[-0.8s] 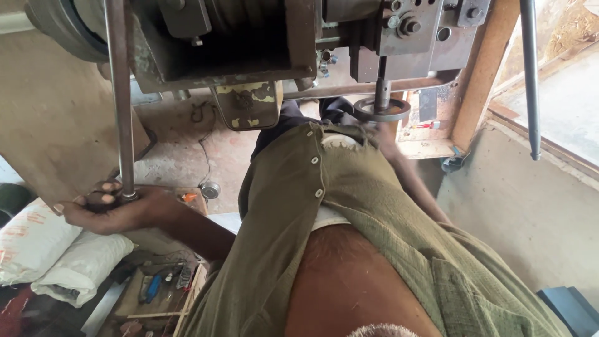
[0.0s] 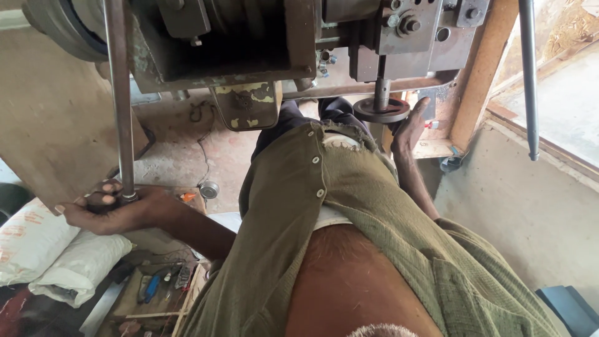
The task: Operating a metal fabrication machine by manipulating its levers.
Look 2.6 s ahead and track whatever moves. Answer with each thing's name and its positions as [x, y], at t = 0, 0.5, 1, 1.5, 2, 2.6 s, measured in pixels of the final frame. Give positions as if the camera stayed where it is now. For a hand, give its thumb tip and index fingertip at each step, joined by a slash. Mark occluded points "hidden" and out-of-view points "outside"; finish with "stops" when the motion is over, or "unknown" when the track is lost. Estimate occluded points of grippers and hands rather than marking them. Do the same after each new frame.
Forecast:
left hand: [93, 191]/[66, 198] [93, 199]/[72, 200] [110, 183]/[76, 207] [91, 195]/[66, 198] [90, 199]/[75, 199] [104, 186]/[69, 208]
right hand: [429, 102]/[395, 104] [388, 111]/[376, 114] [370, 128]/[366, 121] [372, 129]/[373, 114] [411, 108]/[387, 108] [426, 100]/[396, 105]

